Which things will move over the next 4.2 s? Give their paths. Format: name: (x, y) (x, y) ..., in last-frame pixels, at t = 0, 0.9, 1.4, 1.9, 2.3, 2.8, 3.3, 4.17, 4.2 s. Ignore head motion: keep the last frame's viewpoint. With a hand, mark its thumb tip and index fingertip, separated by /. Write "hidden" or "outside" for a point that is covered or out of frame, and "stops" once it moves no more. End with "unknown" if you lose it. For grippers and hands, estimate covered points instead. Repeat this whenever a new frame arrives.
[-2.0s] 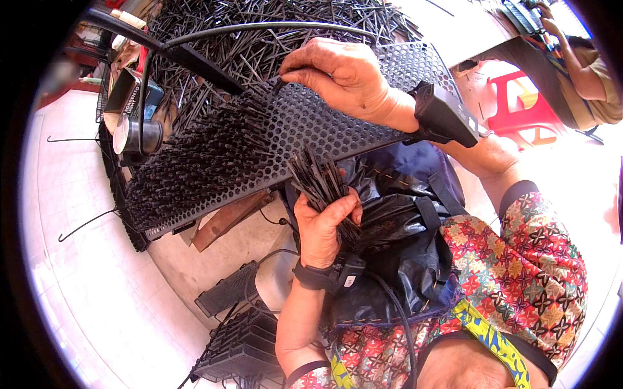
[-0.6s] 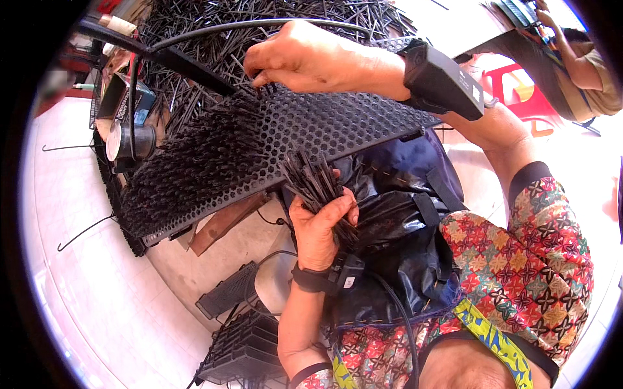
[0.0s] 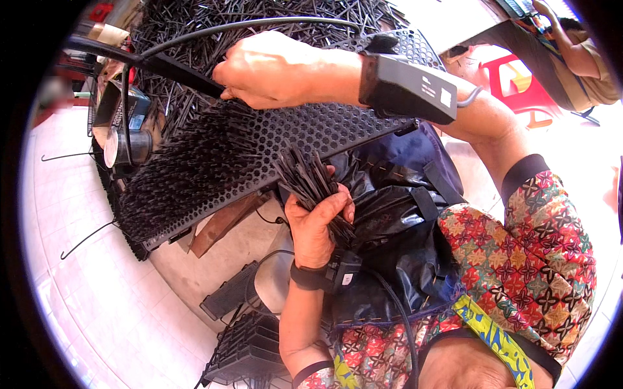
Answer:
bundle of black plastic sticks: (311, 187) (323, 180) (320, 182) (326, 180) (327, 184) stops
few black plastic sticks: hidden hidden hidden (323, 84) (291, 61) (273, 79) (286, 66) (254, 77) (254, 78)
left hand: (343, 196)/(332, 171) (353, 201)/(342, 172) (349, 200)/(340, 175) (352, 199)/(342, 171) stops
right hand: (228, 95)/(229, 83) (310, 143)/(313, 140) (320, 142)/(312, 135) (333, 53)/(327, 48) (298, 44)/(300, 31) (290, 78)/(284, 63) (298, 48)/(289, 39) (270, 73)/(266, 70) (270, 73)/(266, 70)

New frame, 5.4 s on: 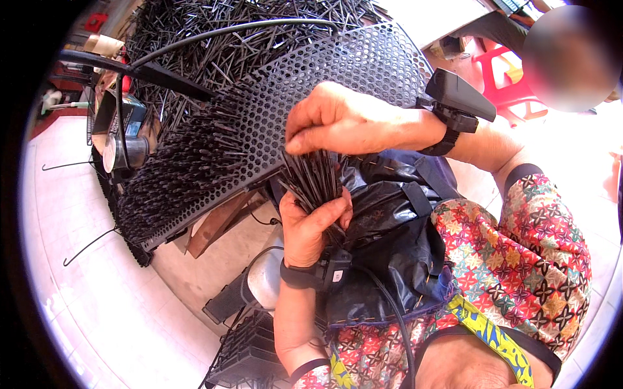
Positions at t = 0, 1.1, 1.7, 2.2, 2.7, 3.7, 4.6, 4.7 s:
bundle of black plastic sticks: (315, 185) (311, 180) (312, 182) (313, 182) (312, 181) (312, 183) (302, 183) (302, 186)
few black plastic sticks: hidden (275, 61) (283, 58) (286, 55) (280, 65) (245, 81) hidden hidden
left hand: (343, 200)/(334, 169) (335, 193)/(327, 163) (336, 195)/(328, 167) (337, 195)/(328, 166) (338, 196)/(331, 168) (335, 196)/(328, 167) (326, 192)/(326, 180) (327, 193)/(328, 181)
right hand: (291, 148)/(293, 146) (284, 44)/(278, 36) (289, 40)/(285, 34) (299, 30)/(293, 26) (292, 49)/(288, 44) (249, 75)/(247, 68) (268, 103)/(277, 91) (299, 151)/(303, 131)

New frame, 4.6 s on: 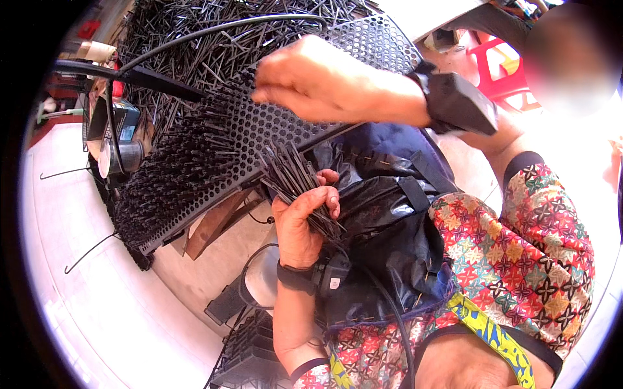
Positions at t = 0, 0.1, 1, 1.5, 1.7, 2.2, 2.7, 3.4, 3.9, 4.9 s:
bundle of black plastic sticks: (296, 182) (295, 185) (292, 192) (285, 197) (281, 200) (280, 198) (281, 197) (279, 200) (283, 192) (280, 193)
black plastic stick: hidden hidden (257, 82) (223, 87) hidden hidden hidden hidden hidden hidden
black plastic stick: hidden hidden hidden (299, 173) (291, 176) (284, 136) (207, 90) hidden hidden hidden
black plastic stick: hidden hidden hidden hidden hidden hidden hidden (288, 154) (210, 97) hidden
left hand: (320, 190)/(320, 177) (321, 190)/(322, 179) (309, 186)/(305, 175) (310, 187)/(302, 179) (304, 190)/(294, 181) (302, 186)/(292, 179) (307, 187)/(295, 181) (297, 185)/(293, 179) (306, 184)/(300, 172) (300, 184)/(296, 176)
right hand: (257, 101)/(266, 89) (291, 149)/(294, 129) (259, 48)/(256, 44) (234, 75)/(227, 71) (237, 100)/(241, 85) (269, 101)/(265, 86) (211, 81)/(203, 77) (268, 122)/(265, 106) (213, 92)/(210, 85) (208, 98)/(202, 84)

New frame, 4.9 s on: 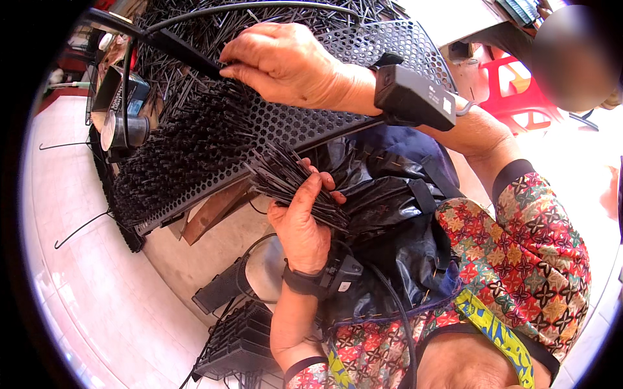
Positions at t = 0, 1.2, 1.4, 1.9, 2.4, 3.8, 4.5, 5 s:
black plastic stick: hidden (306, 154) (302, 151) (292, 106) hidden hidden hidden hidden
right hand: (232, 76)/(229, 61) (248, 65)/(241, 52) (256, 96)/(261, 82) (285, 74)/(283, 60) (264, 97)/(259, 88) (254, 92)/(251, 79) (260, 60)/(256, 48) (262, 117)/(257, 103)

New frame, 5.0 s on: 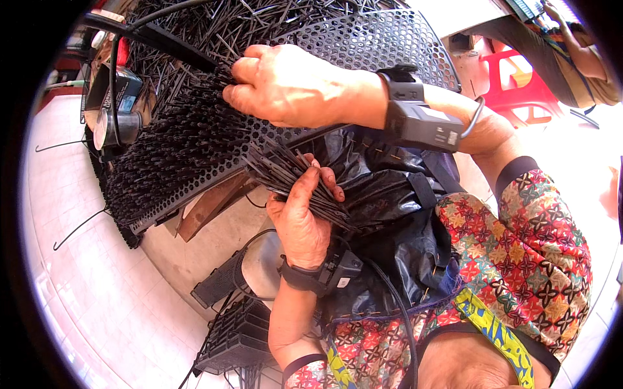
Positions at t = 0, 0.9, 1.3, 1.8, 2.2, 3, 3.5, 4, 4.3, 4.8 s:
bundle of black plastic sticks: (293, 180) (304, 179) (305, 177) (309, 177) (306, 172) (312, 165) (318, 170) (318, 172) (321, 170) (322, 169)
few black plastic sticks: hidden hidden hidden hidden (330, 141) (348, 95) (293, 42) (265, 44) hidden hidden
left hand: (312, 169)/(311, 158) (321, 168)/(322, 157) (326, 166)/(327, 158) (334, 165)/(334, 152) (330, 158)/(331, 152) (329, 155)/(333, 148) (334, 162)/(342, 166) (337, 166)/(342, 169) (336, 165)/(343, 170) (333, 168)/(336, 159)
right hand: (256, 108)/(251, 94) (234, 81)/(230, 72) (252, 114)/(245, 96) (312, 133)/(313, 127) (329, 142)/(330, 131) (352, 66)/(348, 63) (300, 23)/(298, 9) (273, 48)/(274, 37) (261, 59)/(260, 50) (258, 58)/(261, 48)

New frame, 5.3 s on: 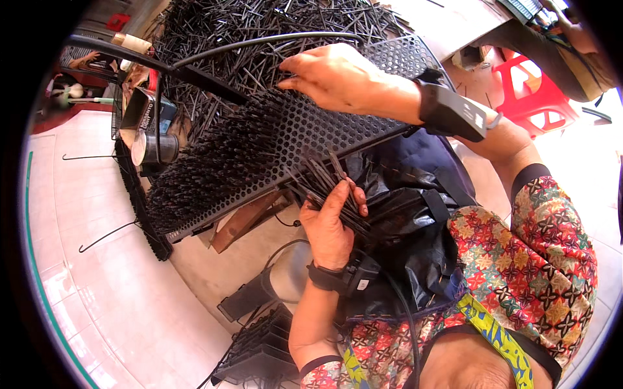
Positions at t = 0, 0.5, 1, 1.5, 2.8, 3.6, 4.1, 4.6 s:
few black plastic sticks: hidden (340, 176) (320, 67) (308, 80) hidden hidden hidden hidden
few black plastic sticks: hidden hidden hidden hidden (357, 169) (323, 59) (310, 60) (285, 75)
left hand: (343, 181)/(347, 179) (338, 181)/(339, 170) (344, 182)/(346, 173) (347, 185)/(353, 179) (352, 184)/(354, 176) (360, 192)/(360, 188) (358, 195)/(359, 191) (355, 192)/(357, 186)
right hand: (289, 87)/(295, 75) (330, 162)/(335, 158) (321, 51)/(316, 43) (310, 62)/(306, 52) (352, 148)/(350, 145) (332, 40)/(328, 29) (312, 53)/(307, 43) (302, 75)/(301, 70)

